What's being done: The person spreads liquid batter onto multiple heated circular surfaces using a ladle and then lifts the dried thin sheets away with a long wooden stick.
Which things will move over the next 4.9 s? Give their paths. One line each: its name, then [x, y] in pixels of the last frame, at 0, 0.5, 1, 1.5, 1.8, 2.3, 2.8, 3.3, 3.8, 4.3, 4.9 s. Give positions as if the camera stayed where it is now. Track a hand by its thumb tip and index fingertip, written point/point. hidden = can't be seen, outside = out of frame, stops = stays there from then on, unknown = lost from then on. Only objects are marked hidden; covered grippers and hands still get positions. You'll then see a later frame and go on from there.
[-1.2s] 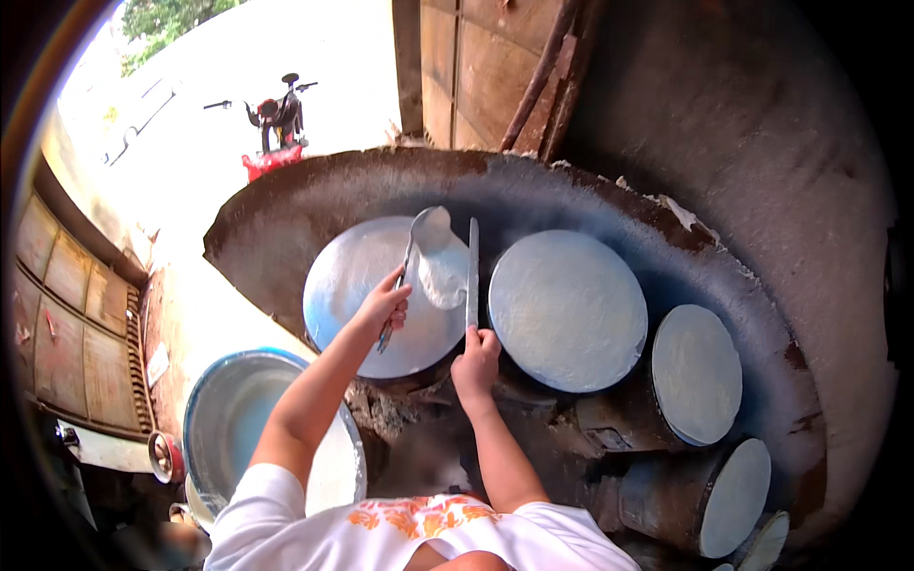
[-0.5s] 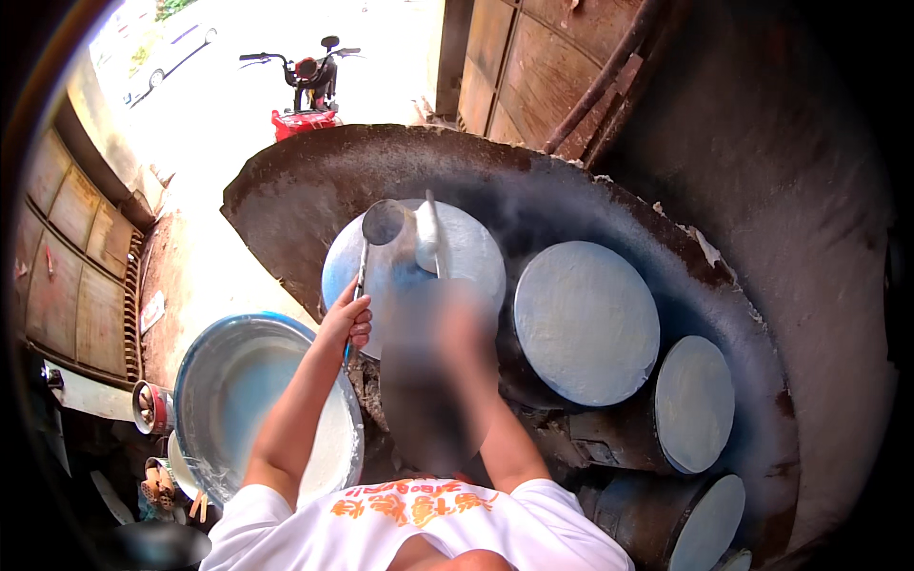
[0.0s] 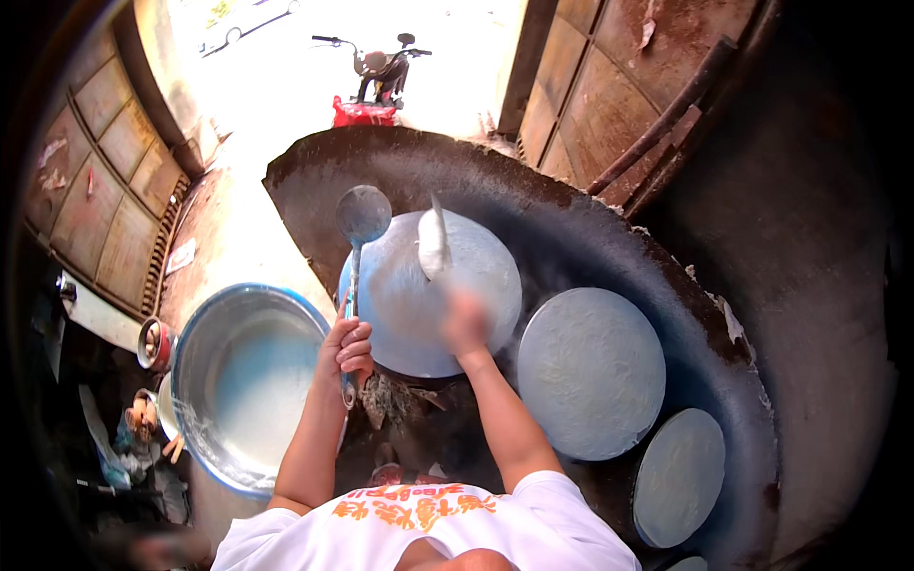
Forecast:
long-handled metal ladle: [356, 271] [354, 264] [323, 255] [300, 290] [305, 306] [355, 369] [265, 316] [285, 332] [369, 318] [417, 299] [397, 358]
long flat wooden spreading stick: [444, 254] [453, 273] [398, 261] [414, 301] [410, 303] [430, 322] [351, 346] [418, 372] [450, 383] [467, 350] [430, 385]
left hand: [351, 321]/[347, 324] [368, 320]/[351, 282] [349, 315]/[321, 278] [330, 344]/[300, 308] [331, 367]/[306, 330] [377, 425]/[354, 388] [294, 398]/[276, 345] [290, 414]/[282, 362] [370, 394]/[363, 341] [409, 345]/[410, 304] [412, 370]/[408, 366]
right hand: [454, 315]/[449, 297] [492, 299]/[481, 287] [459, 294]/[447, 288] [478, 315]/[461, 310] [484, 314]/[471, 308] [478, 382]/[466, 369] [355, 376]/[360, 366] [403, 399]/[408, 384] [466, 438]/[468, 422] [477, 417]/[485, 401] [434, 432]/[437, 419]

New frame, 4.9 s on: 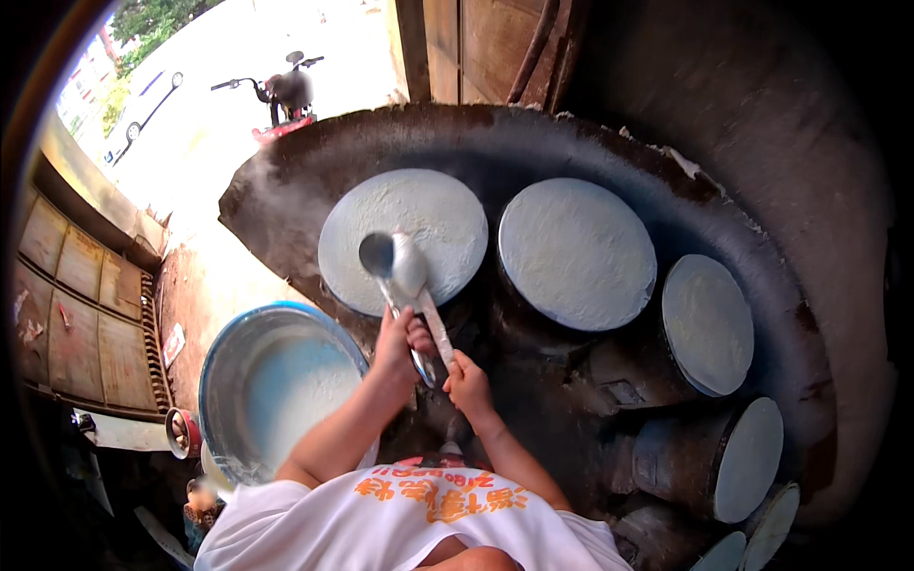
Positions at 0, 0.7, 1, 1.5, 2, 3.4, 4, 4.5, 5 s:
long-handled metal ladle: [390, 298] [249, 367] [339, 399] hidden hidden hidden hidden hidden hidden
long flat wooden spreading stick: [433, 320] [408, 318] [402, 432] outside outside outside [699, 418] [657, 415] [700, 462]
left hand: [407, 304]/[403, 302] [250, 366]/[244, 385] [334, 382]/[332, 387] [602, 475]/[607, 470] [660, 538]/[658, 536] [644, 504]/[630, 501] [631, 520]/[637, 518] [610, 517]/[620, 510] [625, 535]/[626, 528]
right hand: [455, 363]/[453, 350] [460, 357]/[462, 339] [450, 463]/[450, 443] outside outside outside [602, 553]/[601, 552] [615, 555]/[613, 553] [618, 537]/[629, 517]

